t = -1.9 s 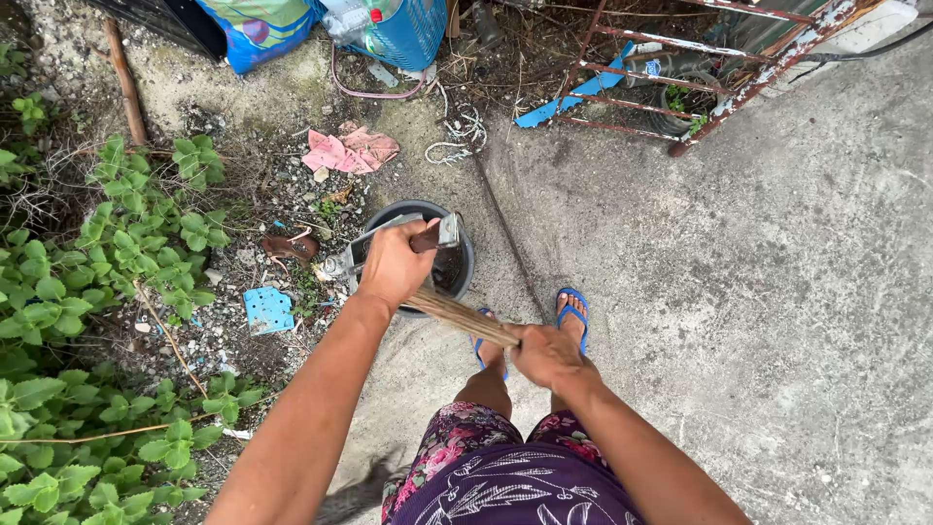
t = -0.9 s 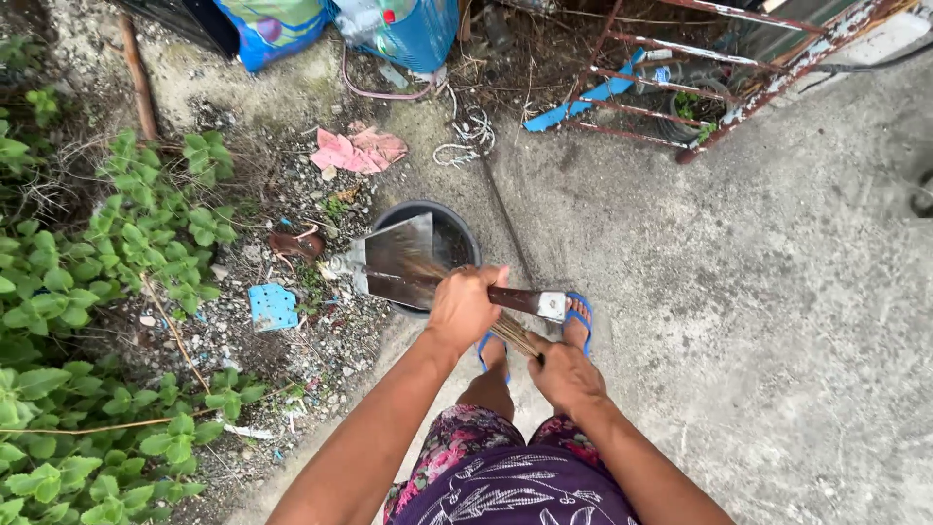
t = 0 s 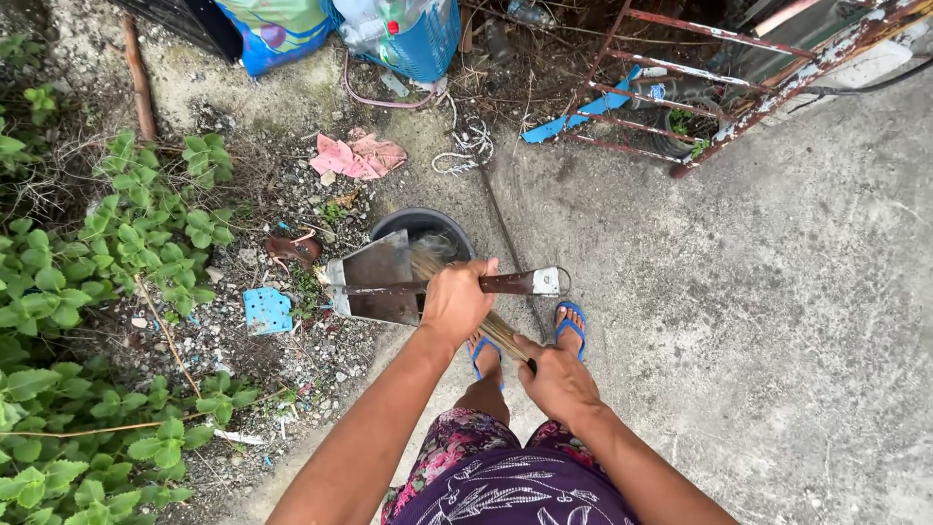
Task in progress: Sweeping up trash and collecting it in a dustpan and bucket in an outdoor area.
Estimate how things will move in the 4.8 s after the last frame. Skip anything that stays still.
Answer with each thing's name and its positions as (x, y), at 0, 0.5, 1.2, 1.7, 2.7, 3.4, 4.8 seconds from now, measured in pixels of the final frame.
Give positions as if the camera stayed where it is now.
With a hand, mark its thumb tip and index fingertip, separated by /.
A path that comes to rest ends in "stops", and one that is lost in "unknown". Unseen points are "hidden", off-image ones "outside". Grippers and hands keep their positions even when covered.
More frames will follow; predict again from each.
stick broom: (490, 324) (507, 274) (562, 168) (481, 192) (497, 279) (477, 213) (462, 206)
long-handled metal dustpan: (376, 280) (412, 270) (423, 169) (378, 121) (374, 183) (373, 184) (419, 219)
left hand: (495, 267)/(486, 274) (386, 243)/(385, 237) (306, 150)/(338, 180) (264, 118)/(304, 142) (331, 174)/(352, 194) (334, 195)/(357, 203) (460, 239)/(429, 238)
right hand: (520, 366)/(518, 334) (567, 335)/(569, 305) (618, 201)/(621, 186) (519, 208)/(514, 188) (550, 256)/(537, 253) (534, 200)/(528, 199) (516, 194)/(502, 181)

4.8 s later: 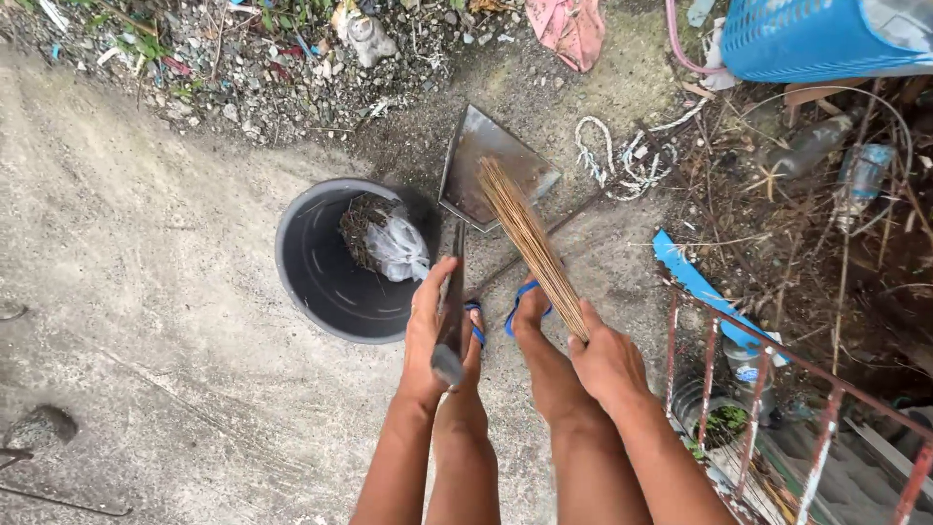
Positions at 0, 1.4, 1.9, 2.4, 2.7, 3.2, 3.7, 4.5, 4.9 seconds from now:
stick broom: (532, 245) (543, 257) (563, 258) (591, 252) (592, 219) (675, 92) (659, 66) (501, 205) (551, 148)
long-handled metal dustpan: (488, 175) (474, 188) (480, 179) (467, 193) (473, 190) (471, 155) (459, 143) (454, 142) (462, 140)
black plastic bucket: (357, 260) (229, 245) (206, 230) stops
left hand: (468, 314)/(449, 262) (251, 269)/(260, 249) (503, 272)/(494, 242) (431, 260)/(435, 248) (428, 262)/(430, 254) (409, 233)/(413, 227) (435, 200)/(441, 196) (429, 212)/(434, 208) (427, 205)/(431, 199)
right hand: (575, 338)/(590, 298) (594, 342)/(611, 303) (597, 376)/(620, 330) (615, 339)/(634, 306) (604, 313)/(614, 295) (684, 196)/(712, 161) (706, 187)/(731, 142) (575, 285)/(570, 245) (579, 251)/(586, 227)

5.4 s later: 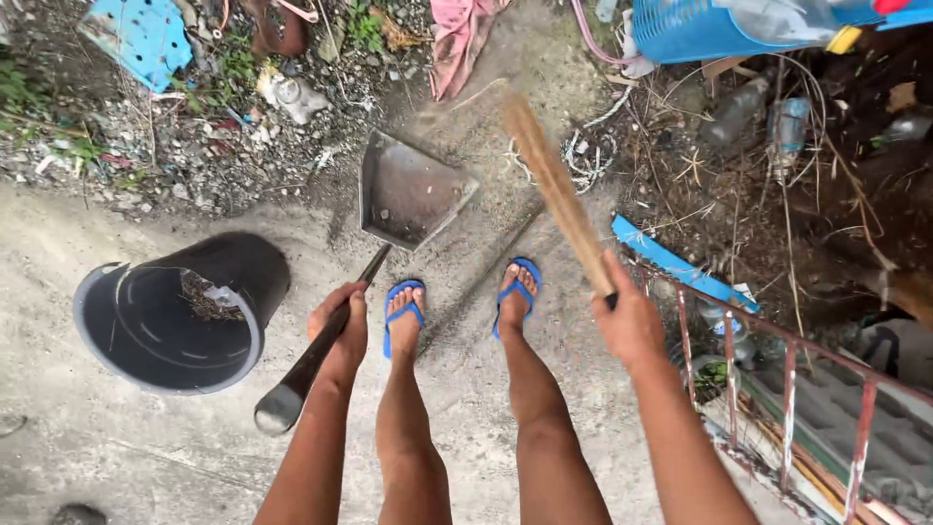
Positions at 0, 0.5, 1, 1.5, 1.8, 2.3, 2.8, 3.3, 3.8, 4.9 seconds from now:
stick broom: (558, 197) (433, 274) (526, 309) (477, 251) (379, 267) (404, 278) (412, 268) outside outside outside
long-handled metal dustpan: (411, 194) (338, 263) (366, 241) (331, 259) (308, 268) (297, 272) (323, 246) (358, 106) (353, 66) (356, 27)
left hand: (357, 291)/(361, 284) (290, 356)/(293, 346) (332, 339)/(338, 326) (268, 372)/(273, 361) (255, 357)/(261, 346) (251, 360)/(255, 350) (257, 344)/(266, 334) (308, 208)/(319, 206) (350, 144)/(353, 131) (353, 50)/(352, 43)
right hand: (594, 299)/(611, 252) (463, 368)/(471, 327) (522, 402)/(544, 369) (493, 354)/(519, 318) (412, 356)/(412, 322) (405, 367)/(417, 336) (446, 387)/(464, 334) (584, 85)/(613, 32) outside outside

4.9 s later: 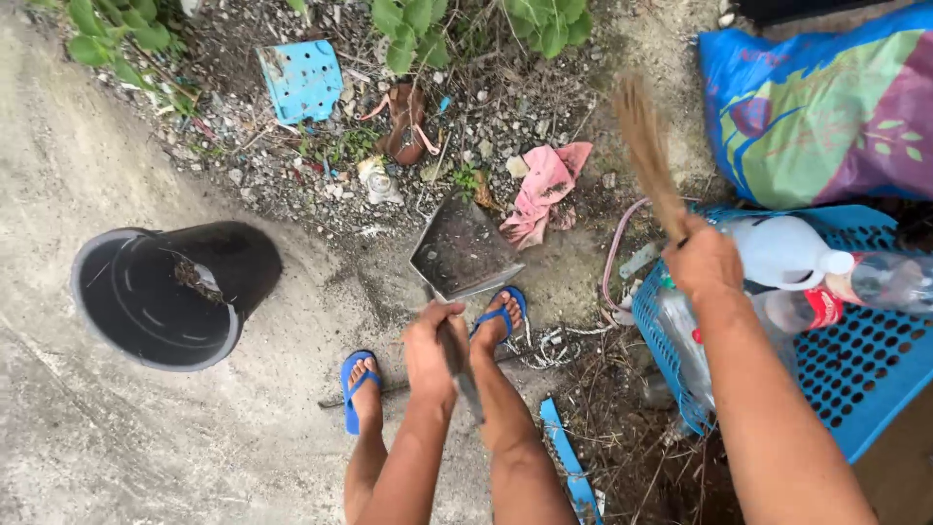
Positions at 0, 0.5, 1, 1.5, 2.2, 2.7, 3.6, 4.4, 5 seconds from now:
stick broom: (650, 160) (686, 252) (627, 306) (652, 320) (623, 362) (643, 341) (578, 309) (692, 216) (701, 160)
long-handled metal dustpan: (461, 251) (468, 253) (487, 254) (488, 255) (486, 259) (478, 261) (448, 275) (411, 292) (407, 288)
left hand: (452, 317)/(454, 308) (484, 316)/(485, 306) (489, 324)/(490, 314) (486, 322)/(486, 314) (464, 329)/(469, 320) (463, 346)/(469, 337) (418, 375)/(427, 355) (357, 407)/(362, 396) (337, 443)/(328, 429)
right hand: (666, 250)/(679, 216) (691, 330)/(710, 306) (650, 393)/(665, 365) (652, 415)/(674, 380) (630, 448)/(652, 415) (622, 424)/(649, 405) (577, 426)/(604, 390) (696, 292)/(720, 261) (732, 242)/(761, 201)

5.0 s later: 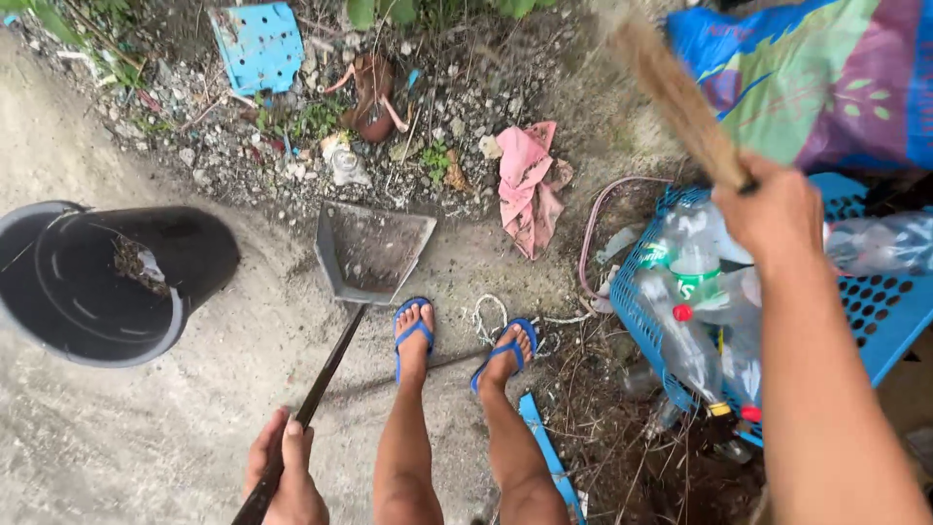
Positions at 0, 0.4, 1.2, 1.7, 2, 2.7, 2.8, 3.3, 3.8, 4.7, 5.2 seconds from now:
stick broom: (682, 105) (600, 224) (623, 267) (538, 343) (576, 348) (533, 369) (552, 335) (498, 272) (537, 271) (427, 341) (449, 316)
long-handled metal dustpan: (372, 255) (383, 247) (394, 257) (418, 265) (416, 270) (356, 294) (340, 298) (286, 333) (294, 325) (277, 344) (277, 343)
left hand: (290, 426)/(281, 412) (332, 416)/(343, 394) (344, 395)/(362, 373) (334, 383)/(352, 362) (331, 386)/(352, 368) (281, 439)/(293, 417) (235, 454)/(243, 433) (172, 456)/(179, 434) (178, 427)/(191, 407) (176, 448)/(188, 430) (176, 455)/(192, 436)
right hand: (717, 190)/(745, 147) (658, 307)/(654, 260) (622, 369)/(638, 354) (564, 442)/(573, 403) (569, 445)/(587, 410) (576, 479)/(591, 428) (593, 437)/(615, 388) (534, 358)/(535, 320) (552, 351)/(560, 330) (476, 423)/(476, 376) (469, 398)/(476, 374)

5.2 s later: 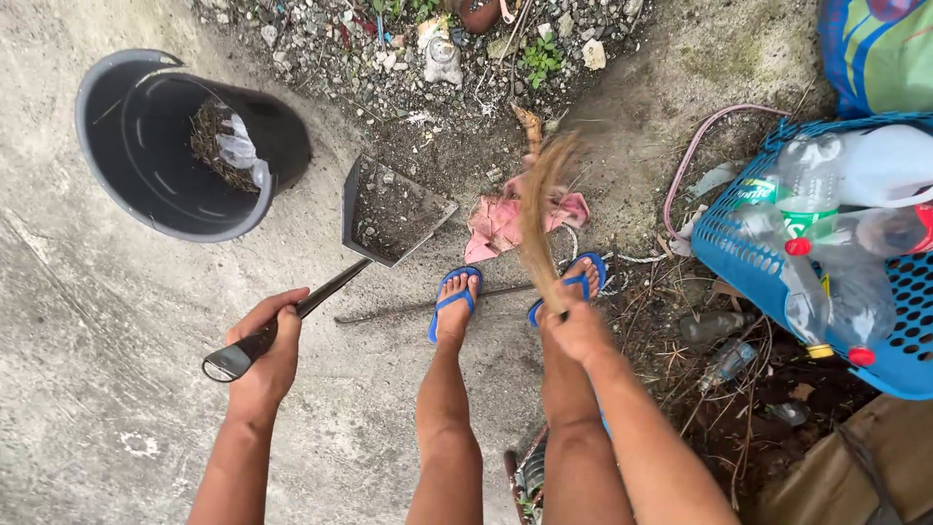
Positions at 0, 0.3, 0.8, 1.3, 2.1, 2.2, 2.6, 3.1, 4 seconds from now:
stick broom: (536, 230) (553, 289) (528, 275) (534, 369) (582, 333) (583, 307) (363, 285) (537, 302) (336, 437)
long-handled metal dustpan: (391, 213) (406, 226) (422, 242) (427, 279) (383, 244) (356, 240) (306, 225) (309, 215) (259, 287)
left hand: (290, 307)/(302, 294) (274, 299)/(287, 284) (279, 325)/(286, 307) (291, 314)/(301, 301) (184, 304)/(196, 293) (176, 298)/(188, 287) (196, 307)/(216, 295) (182, 309)/(203, 297) (45, 398)/(79, 381)
right hand: (551, 315)/(557, 293) (589, 398)/(605, 355) (508, 360)/(527, 328) (521, 467)/(542, 448) (534, 412)/(568, 395) (529, 365)/(564, 352) (365, 377)/(384, 347) (487, 359)/(513, 355) outside

